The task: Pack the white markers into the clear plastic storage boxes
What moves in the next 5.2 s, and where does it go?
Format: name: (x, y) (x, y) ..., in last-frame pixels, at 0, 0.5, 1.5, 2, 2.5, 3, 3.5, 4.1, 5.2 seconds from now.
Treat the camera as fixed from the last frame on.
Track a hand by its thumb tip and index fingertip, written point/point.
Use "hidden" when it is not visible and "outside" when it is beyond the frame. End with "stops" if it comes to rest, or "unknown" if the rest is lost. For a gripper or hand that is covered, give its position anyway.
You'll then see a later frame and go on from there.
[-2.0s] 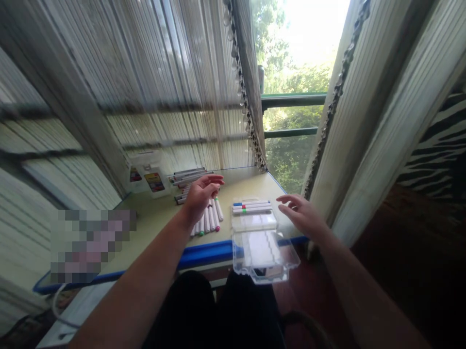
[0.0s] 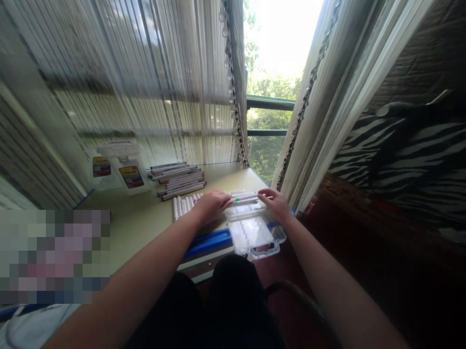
white marker with pink end: hidden hidden hidden hidden hidden hidden hidden (204, 210) (236, 193)
left hand: (233, 203)/(230, 206) (231, 203)/(229, 204) (232, 203)/(230, 205) (232, 204)/(227, 205) (232, 205)/(229, 206) (233, 206)/(230, 208) (233, 205)/(231, 207) (200, 195)/(203, 197) (222, 200)/(223, 201)
right hand: (258, 195)/(258, 195) (259, 198)/(255, 198) (259, 196)/(254, 197) (260, 198)/(255, 197) (258, 199)/(253, 199) (258, 199)/(253, 199) (259, 199)/(255, 198) (211, 221)/(210, 220) (249, 190)/(247, 188)

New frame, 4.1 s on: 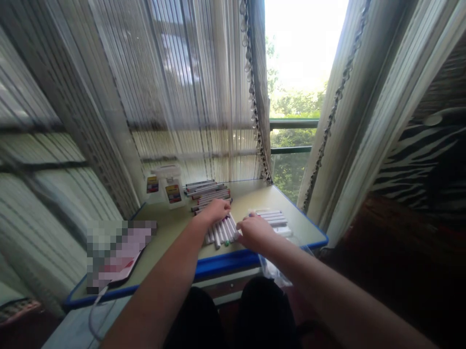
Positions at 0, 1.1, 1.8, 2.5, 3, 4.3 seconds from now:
white marker with pink end: (233, 225) (264, 210) (272, 222) (272, 221) (272, 224) (271, 225)
left hand: (229, 210)/(231, 212) (250, 216)/(250, 217) (260, 223)/(257, 224) (261, 224)/(260, 226) (263, 225)/(262, 227) (262, 228)/(260, 230)
right hand: (239, 236)/(238, 235) (277, 208)/(275, 205) (288, 218)/(286, 217) (289, 216)/(286, 215) (287, 218)/(284, 218) (287, 220)/(284, 220)

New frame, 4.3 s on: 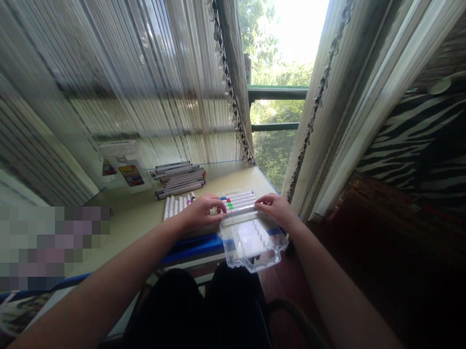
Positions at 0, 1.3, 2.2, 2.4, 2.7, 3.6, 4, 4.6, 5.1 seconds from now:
white marker with black band: hidden (200, 214) (199, 199) (203, 188) (220, 191) (237, 199) (246, 195) (241, 199) (240, 192)
left hand: (225, 214)/(225, 216) (200, 194)/(199, 195) (191, 199)/(200, 196) (196, 194)/(201, 190) (206, 196)/(210, 192) (221, 202)/(220, 208) (227, 200)/(226, 198) (224, 205)/(227, 201) (225, 190)/(224, 183)
right hand: (257, 204)/(255, 205) (228, 212)/(230, 209) (203, 205)/(202, 205) (210, 190)/(208, 191) (232, 185)/(234, 188) (257, 201)/(255, 200) (258, 199)/(254, 200) (259, 195)/(254, 195) (255, 200)/(254, 199)

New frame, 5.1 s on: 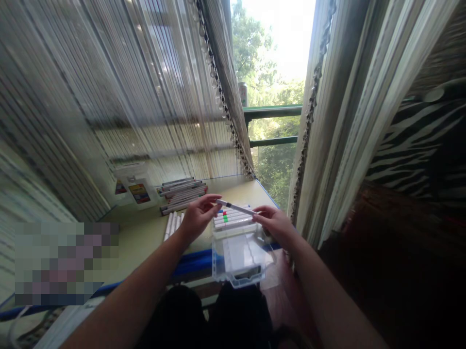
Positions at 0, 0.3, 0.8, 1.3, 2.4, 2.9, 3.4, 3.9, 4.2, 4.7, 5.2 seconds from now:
white marker with black band: (237, 207) (244, 205) (244, 209) (244, 207) (238, 217) (239, 223) stops
left hand: (222, 207)/(222, 200) (231, 205)/(228, 202) (230, 208)/(224, 226) (233, 210)/(230, 206) (220, 222)/(221, 220) (222, 228)/(222, 227) (219, 231)/(222, 229) (219, 231)/(222, 226) (219, 233)/(222, 232) stops
right hand: (252, 216)/(252, 214) (258, 208)/(254, 210) (261, 205)/(256, 209) (260, 210)/(259, 204) (252, 217)/(252, 214) (254, 221)/(253, 219) (255, 222)/(252, 221) (255, 220)/(253, 218) (255, 219)/(254, 217) (253, 222)/(252, 220) (251, 222)/(250, 217)

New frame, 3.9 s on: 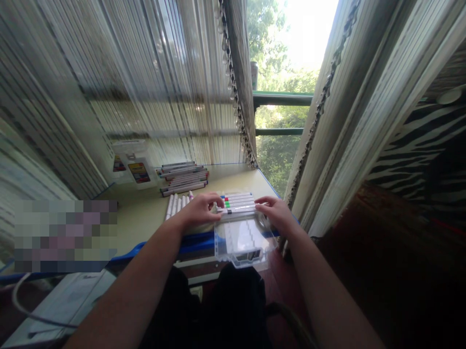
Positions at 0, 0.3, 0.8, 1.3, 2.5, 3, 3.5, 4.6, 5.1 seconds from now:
white marker with pink end: hidden hidden hidden hidden (239, 206) (233, 212) (237, 221) stops
white marker with black band: (239, 210) (239, 210) (239, 210) (239, 210) (271, 216) (276, 206) (273, 206) (274, 207) (266, 203)
left hand: (220, 214)/(223, 209) (220, 216)/(223, 215) (220, 215)/(224, 214) (222, 215)/(225, 214) (224, 206)/(223, 208) (217, 214)/(218, 216) (221, 223)/(224, 223) (223, 222)/(226, 223) (225, 224)/(228, 224)
right hand: (256, 206)/(254, 204) (256, 206)/(254, 203) (254, 207)/(253, 206) (252, 208)/(251, 203) (277, 188)/(282, 191) stops

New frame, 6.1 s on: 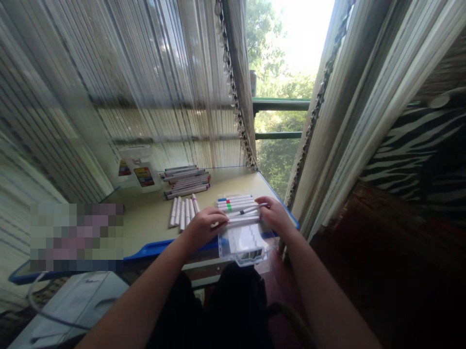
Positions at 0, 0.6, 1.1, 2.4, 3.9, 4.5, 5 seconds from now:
white marker with black band: (249, 209) (247, 209) (247, 205) (245, 203) (238, 207) stops
left hand: (228, 223)/(230, 223) (224, 222)/(228, 222) (224, 221)/(224, 220) (234, 207)/(232, 208) (224, 207)/(225, 205) (224, 209)/(221, 211) (218, 207)/(220, 211)

